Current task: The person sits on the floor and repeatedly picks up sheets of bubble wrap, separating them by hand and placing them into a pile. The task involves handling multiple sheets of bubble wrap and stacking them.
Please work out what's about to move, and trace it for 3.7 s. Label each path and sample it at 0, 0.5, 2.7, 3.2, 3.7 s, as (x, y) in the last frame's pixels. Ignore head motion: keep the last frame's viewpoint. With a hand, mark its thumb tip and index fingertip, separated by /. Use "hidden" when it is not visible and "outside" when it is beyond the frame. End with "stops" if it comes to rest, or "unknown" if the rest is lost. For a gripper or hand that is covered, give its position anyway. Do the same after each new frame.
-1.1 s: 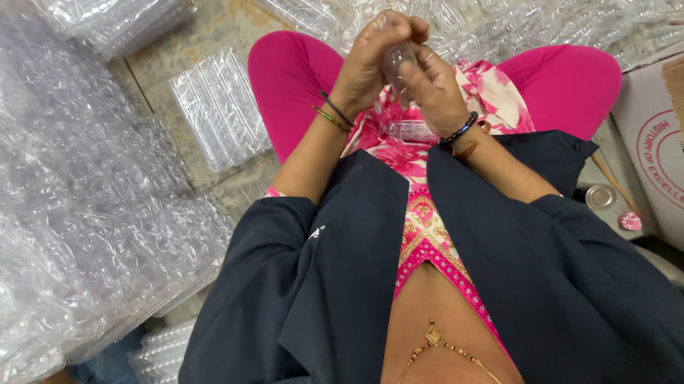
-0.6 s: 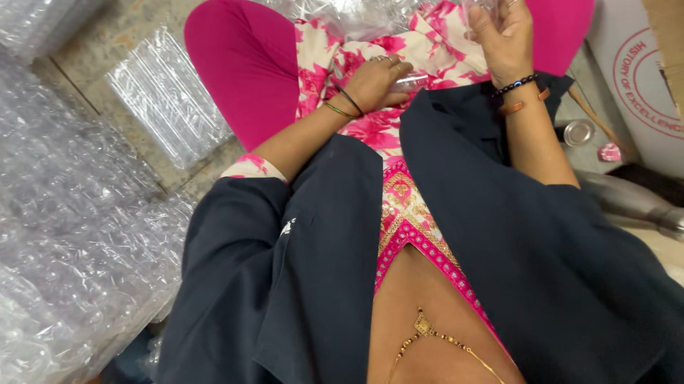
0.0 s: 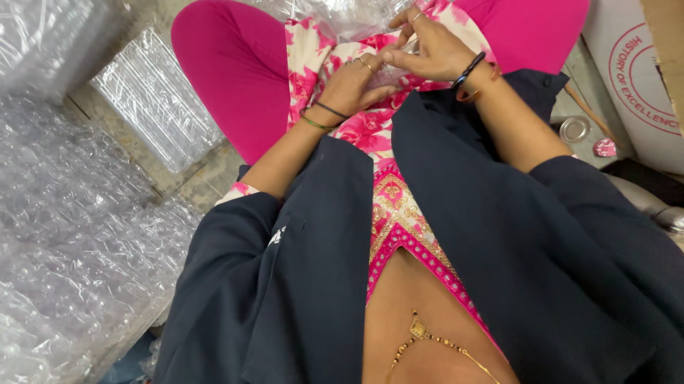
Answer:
bunch of clear plastic tubes: (389, 77) (409, 78) (402, 47) (354, 50) outside
left hand: (393, 91)/(393, 48) (400, 92)/(405, 61) (407, 67)/(407, 26) (353, 81)/(338, 46) outside
right hand: (397, 57)/(401, 30) outside unknown

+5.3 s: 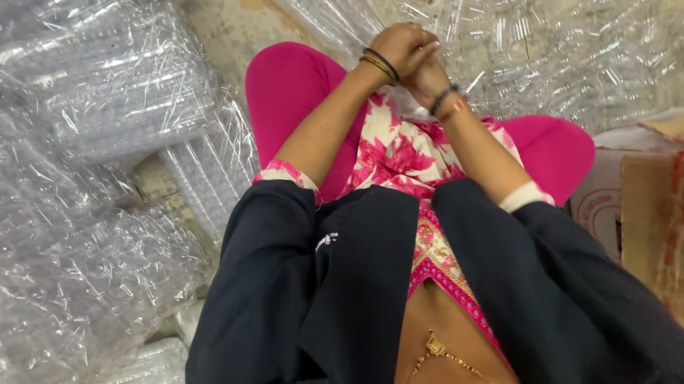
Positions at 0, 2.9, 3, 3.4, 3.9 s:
clear plastic tube piece: hidden hidden (451, 106) (450, 108) (447, 120)
right hand: (402, 42)/(392, 30) (473, 112)/(467, 106) (481, 108)/(472, 105) (469, 127)/(490, 116) (470, 135)/(444, 133)

